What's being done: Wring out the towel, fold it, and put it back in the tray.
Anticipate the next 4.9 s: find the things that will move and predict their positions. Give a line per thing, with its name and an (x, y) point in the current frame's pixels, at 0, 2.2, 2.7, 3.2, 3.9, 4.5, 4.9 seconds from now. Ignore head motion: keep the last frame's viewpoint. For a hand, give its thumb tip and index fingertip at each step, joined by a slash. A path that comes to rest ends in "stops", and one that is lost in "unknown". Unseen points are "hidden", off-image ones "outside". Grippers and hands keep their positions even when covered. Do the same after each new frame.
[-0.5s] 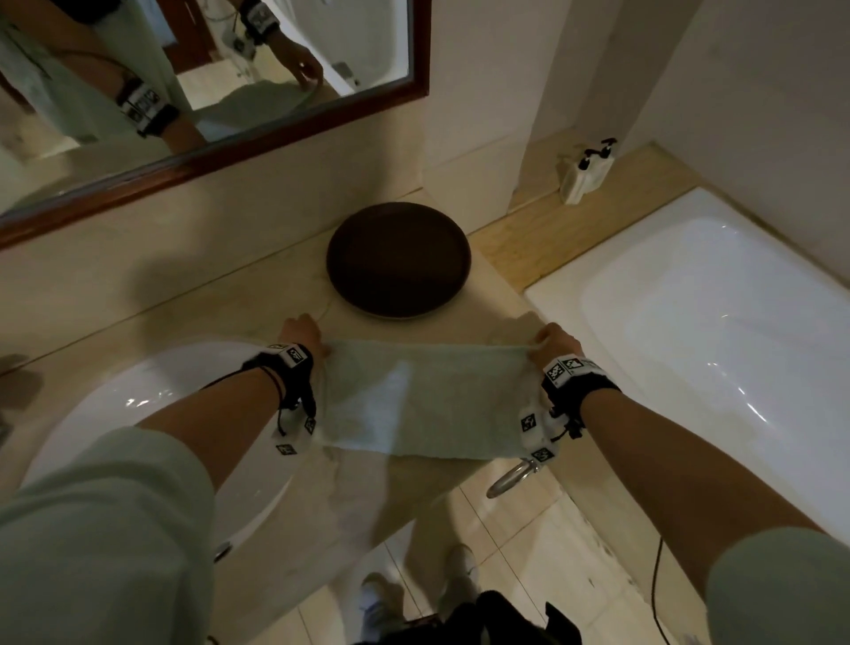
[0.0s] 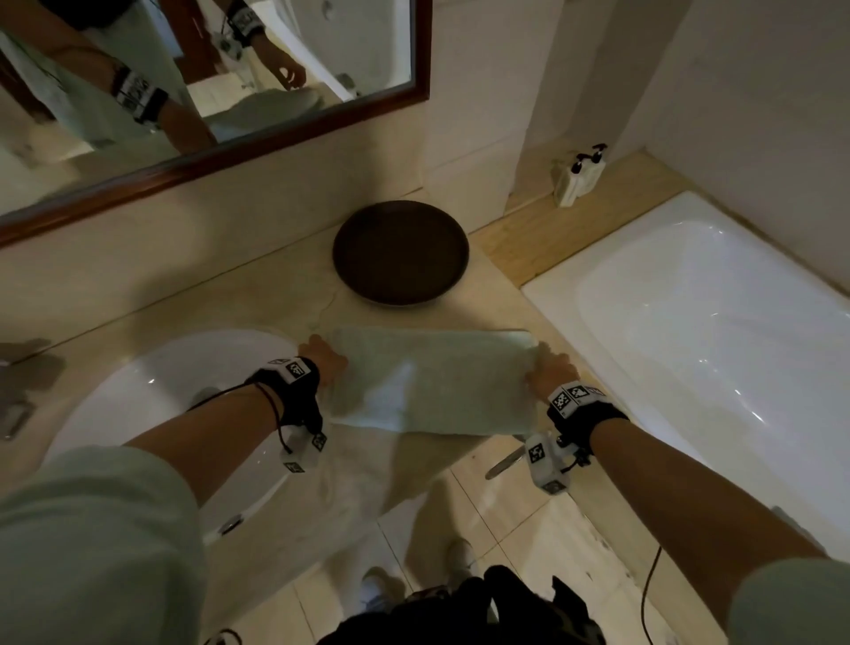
pale green towel: (432, 380) hidden (423, 384) (437, 382) (435, 379) (407, 356) (395, 327)

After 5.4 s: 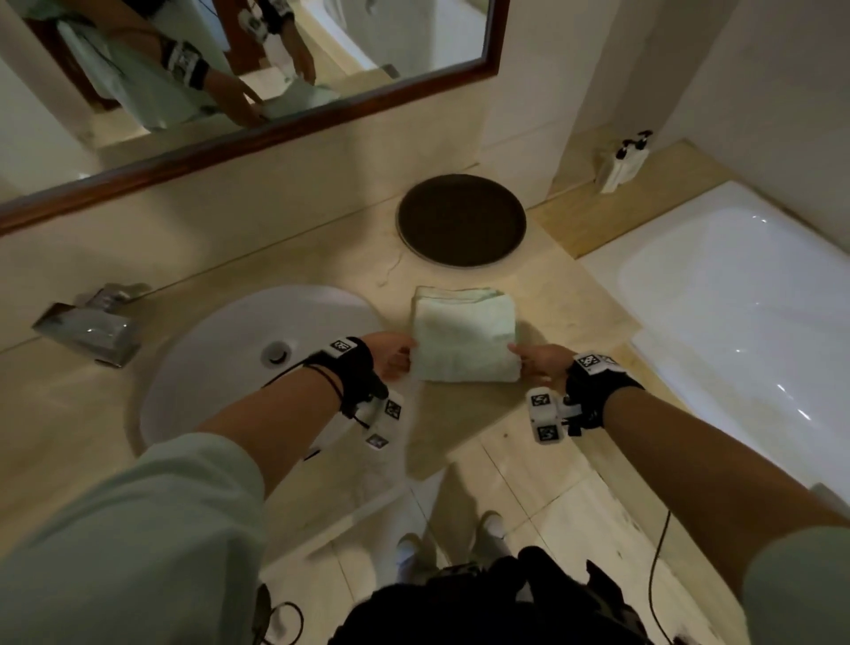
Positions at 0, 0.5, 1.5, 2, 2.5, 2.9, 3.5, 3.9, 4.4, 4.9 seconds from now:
pale green towel: (464, 335) (461, 333) (464, 326) (464, 327) (464, 334) (461, 335) (459, 322) (470, 231) (475, 183) (466, 209)
left hand: (418, 350)/(417, 358) (435, 314)/(432, 332) (441, 334)/(419, 338) (429, 335)/(416, 343) (426, 348)/(422, 362) (429, 332)/(424, 346) (411, 322)/(414, 322) (423, 227)/(427, 234) (449, 195)/(445, 187) (440, 225)/(436, 225)
right hand: (504, 345)/(509, 361) (489, 328)/(506, 343) (482, 346)/(507, 354) (511, 347)/(511, 358) (510, 352)/(517, 364) (483, 335)/(502, 355) (491, 310)/(500, 313) (504, 217)/(507, 224) (503, 172)/(499, 171) (493, 214)/(497, 206)

